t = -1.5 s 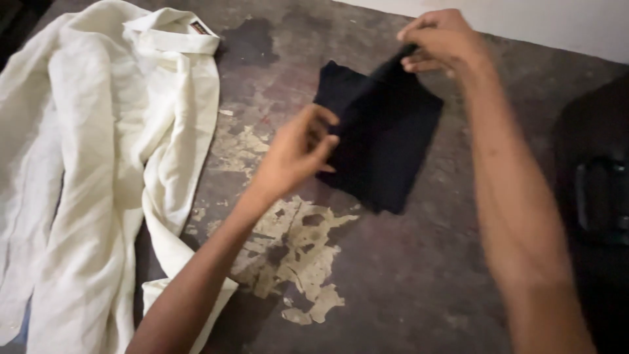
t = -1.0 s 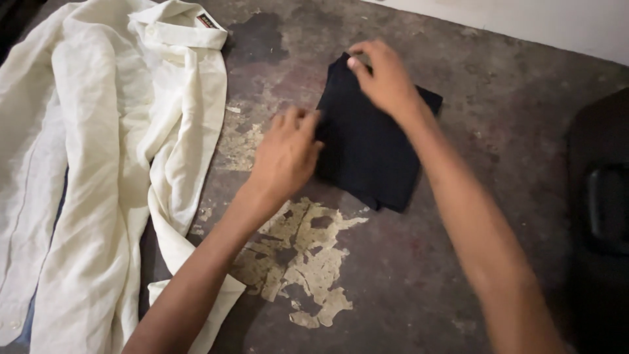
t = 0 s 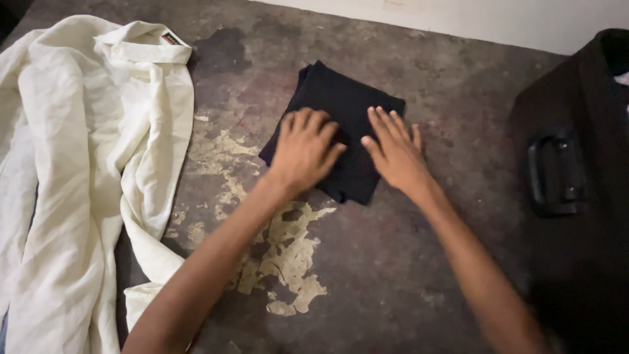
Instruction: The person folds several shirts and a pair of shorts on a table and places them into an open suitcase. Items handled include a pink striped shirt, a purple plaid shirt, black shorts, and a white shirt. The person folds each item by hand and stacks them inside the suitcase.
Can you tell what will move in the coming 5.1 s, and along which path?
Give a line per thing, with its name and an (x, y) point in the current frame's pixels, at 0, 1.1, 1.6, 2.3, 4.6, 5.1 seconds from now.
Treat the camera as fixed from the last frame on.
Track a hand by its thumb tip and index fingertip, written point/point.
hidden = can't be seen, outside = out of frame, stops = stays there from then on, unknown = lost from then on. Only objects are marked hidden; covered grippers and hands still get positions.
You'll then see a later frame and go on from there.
folded black garment: (339, 128) (351, 121) (358, 151) (402, 178) outside outside
left hand: (343, 149)/(334, 121) (282, 128)/(278, 88) (285, 116)/(320, 101) (336, 150)/(330, 152) unknown
right hand: (365, 141)/(373, 110) (300, 151)/(294, 110) (361, 203)/(322, 179) (466, 188)/(466, 165) outside outside

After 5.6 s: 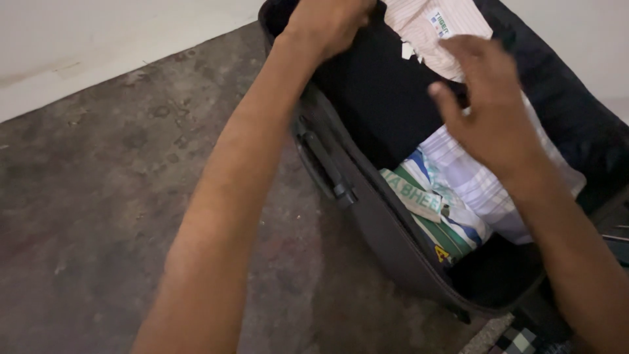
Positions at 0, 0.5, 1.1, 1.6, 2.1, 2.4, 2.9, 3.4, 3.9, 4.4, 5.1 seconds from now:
folded black garment: (383, 93) (387, 88) (384, 82) (361, 79) (361, 79) (361, 79) hidden hidden hidden hidden hidden
left hand: (363, 29)/(363, 14) (368, 50)/(360, 28) (358, 74)/(353, 39) (356, 101)/(344, 81) (293, 181)/(275, 138) (232, 236)/(213, 203) outside/(14, 353) outside (1, 335)/(30, 289) (71, 286)/(58, 259) outside
right hand: (432, 98)/(442, 52) (389, 152)/(388, 98) (383, 150)/(389, 99) (379, 135)/(373, 91) (300, 223)/(282, 158) (234, 268)/(215, 218) outside/(49, 348) outside outside/(39, 334) (76, 347)/(69, 308) (95, 339)/(91, 328)

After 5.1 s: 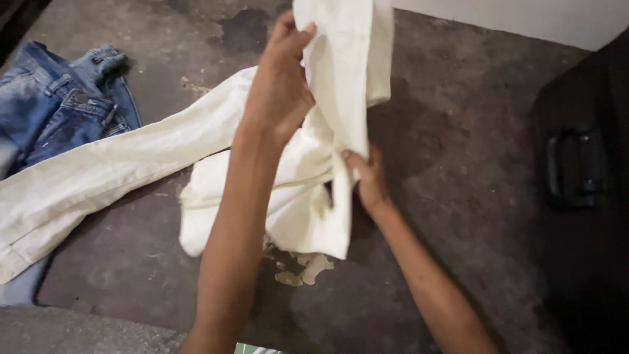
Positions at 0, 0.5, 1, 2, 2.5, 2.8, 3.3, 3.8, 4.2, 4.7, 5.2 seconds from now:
white long-sleeved shirt: (305, 148) (360, 130) (418, 122) (363, 80) (370, 81) (376, 42) (371, 29) (346, 98) (350, 101) (355, 112) (335, 165)
left hand: (312, 32)/(315, 16) (300, 127)/(284, 103) (419, 118)/(415, 94) (356, 124)/(360, 98) (369, 116)/(375, 90) (367, 60)/(372, 37) (335, 39)/(338, 22) (255, 176)/(267, 159) (300, 129)/(296, 91) (301, 151)/(299, 122) (338, 90)/(330, 65)
right hand: (348, 155)/(341, 149) (459, 119)/(436, 107) (459, 122)/(474, 78) (418, 157)/(457, 104) (411, 190)/(439, 128) (504, 98)/(511, 50) (505, 131)/(492, 95) (444, 171)/(440, 145) (431, 138)/(454, 93) (442, 185)/(442, 165) (410, 154)/(423, 122)

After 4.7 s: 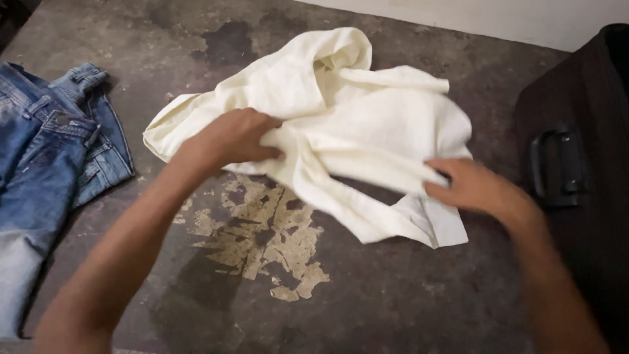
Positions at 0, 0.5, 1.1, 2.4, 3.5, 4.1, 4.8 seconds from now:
white long-sleeved shirt: (324, 128) (310, 184) (310, 180) (310, 171) (327, 179) (320, 167) (328, 185)
left hand: (280, 167)/(276, 137) (313, 103)/(303, 78) (293, 74)/(294, 68) (266, 74)/(246, 56) (207, 51)/(201, 36) (180, 11)/outside (171, 106)/(166, 91)
right hand: (424, 190)/(422, 170) (389, 162)/(399, 129) (400, 157)/(414, 150) (318, 9)/outside (437, 117)/(454, 99) (466, 87)/(477, 81) (466, 187)/(467, 167)

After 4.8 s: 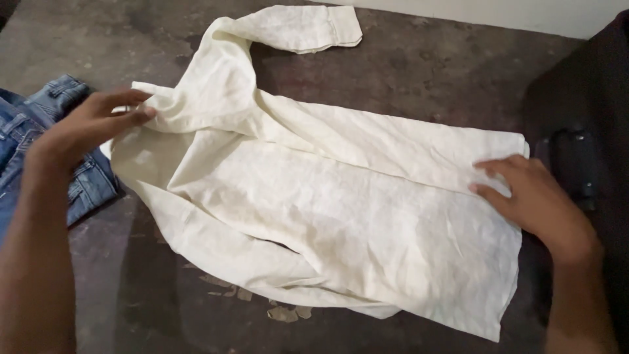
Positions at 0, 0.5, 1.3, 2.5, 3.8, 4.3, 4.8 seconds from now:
white long-sleeved shirt: (329, 192) (320, 179) (310, 181) (307, 191) (307, 178) (312, 198) (311, 198)
left hand: (154, 116)/(148, 98) (150, 125)/(148, 103) (236, 74)/(220, 49) (228, 80)/(228, 90) (148, 89)/(150, 83) (134, 157)/(134, 150) (133, 158)/(137, 135)
right hand: (478, 188)/(478, 166) (400, 161)/(410, 124) (331, 115)/(334, 99) (361, 89)/(349, 70) outside (449, 69)/(453, 35) (442, 97)/(448, 55)

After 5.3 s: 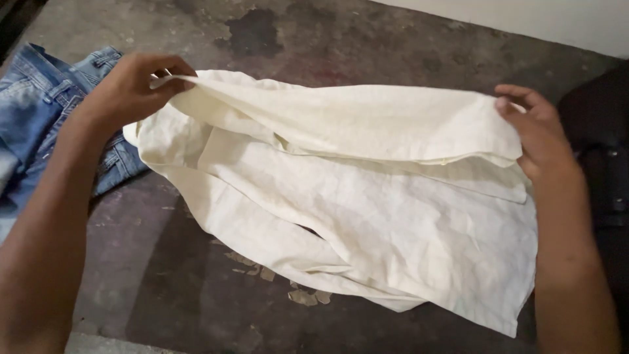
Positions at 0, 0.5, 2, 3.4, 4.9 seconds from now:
white long-sleeved shirt: (344, 187) (334, 182) (339, 183) (343, 161) (338, 148)
left hand: (187, 85)/(195, 73) (164, 85)/(184, 68) (297, 131)/(292, 98) (210, 24)/(216, 23) (284, 143)/(285, 107)
right hand: (498, 107)/(500, 93) (482, 120)/(488, 103) (383, 149)/(394, 116) (472, 113)/(486, 101) (437, 180)/(442, 157)

